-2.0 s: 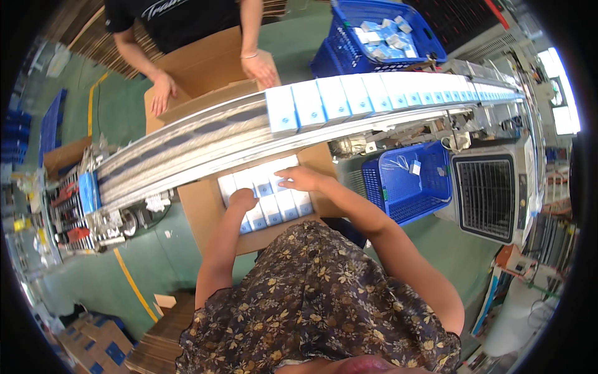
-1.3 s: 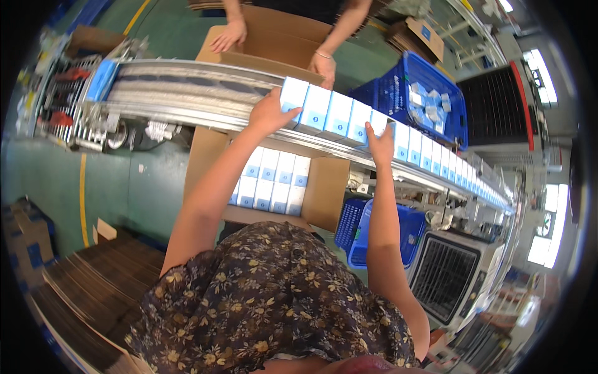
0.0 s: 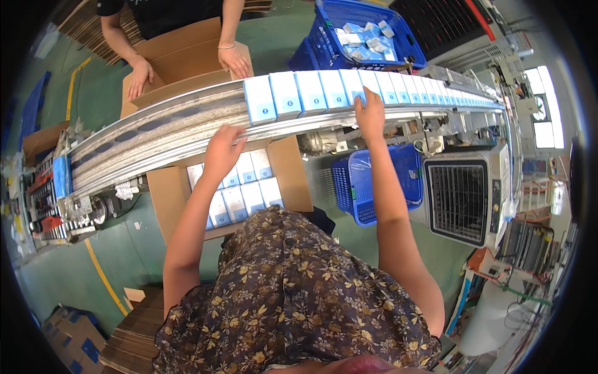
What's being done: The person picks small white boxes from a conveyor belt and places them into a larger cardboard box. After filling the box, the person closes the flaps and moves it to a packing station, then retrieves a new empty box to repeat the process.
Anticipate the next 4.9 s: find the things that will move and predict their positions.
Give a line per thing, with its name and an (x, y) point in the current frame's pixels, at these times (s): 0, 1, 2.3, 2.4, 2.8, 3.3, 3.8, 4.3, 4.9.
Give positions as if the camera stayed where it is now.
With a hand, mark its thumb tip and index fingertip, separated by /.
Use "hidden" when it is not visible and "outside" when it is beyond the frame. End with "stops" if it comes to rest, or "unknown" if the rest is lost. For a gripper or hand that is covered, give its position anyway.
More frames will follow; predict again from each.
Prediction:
brown cardboard box: (232, 190) (232, 190) (224, 189) (225, 189) (187, 204) (144, 248) (69, 247) (45, 199) (35, 210)
row of small white and blue boxes: (308, 93) (230, 174) (227, 167) hidden hidden hidden hidden hidden hidden
left hand: (245, 141)/(242, 132) (201, 197)/(178, 189) (207, 176)/(194, 156) (210, 194)/(194, 177) (154, 203)/(147, 211) (122, 259)/(132, 264) (48, 249)/(51, 258) (53, 195)/(49, 188) (80, 333)/(74, 335)
right hand: (354, 100)/(362, 90) (270, 179)/(294, 155) (266, 181)/(280, 159) (263, 182)/(273, 160) (241, 179)/(243, 168) (171, 200)/(177, 206) (93, 211)/(93, 217) (62, 180)/(69, 173) (89, 209)/(94, 209)

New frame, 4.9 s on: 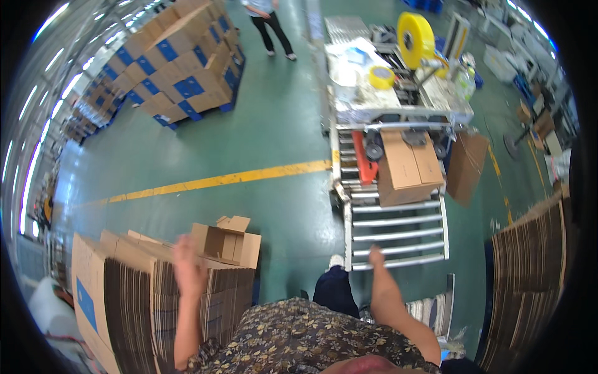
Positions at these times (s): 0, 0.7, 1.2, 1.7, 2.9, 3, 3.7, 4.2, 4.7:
brown cardboard box: hidden (100, 339) outside outside outside outside outside outside outside
left hand: (201, 261)/(193, 243) (118, 343)/(108, 332) outside outside outside outside outside outside outside
right hand: (369, 248)/(366, 251) (290, 352)/(294, 347) outside outside unknown

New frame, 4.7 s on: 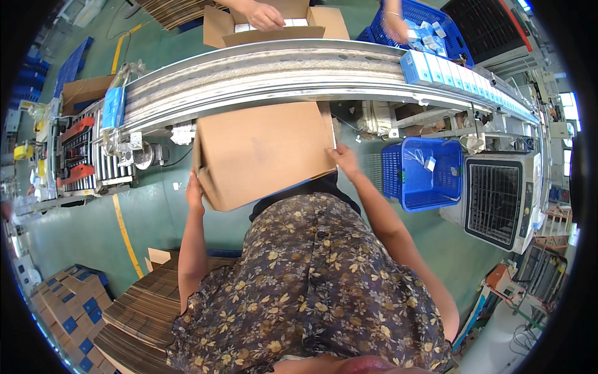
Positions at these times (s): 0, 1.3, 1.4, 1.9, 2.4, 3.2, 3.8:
brown cardboard box: (264, 152) (299, 145) (297, 144) (301, 138) (297, 141) (298, 136) (299, 131)
left hand: (197, 169)/(202, 162) (237, 149)/(225, 140) (246, 150)/(230, 139) (253, 158)/(252, 144) (251, 158)/(249, 145) (244, 162)/(241, 164) (250, 153)/(239, 149)
right hand: (327, 148)/(334, 144) (357, 146)/(368, 138) (353, 148)/(366, 142) (344, 163)/(355, 155) (346, 165)/(347, 163) (351, 170)/(353, 169) (344, 151)/(347, 147)

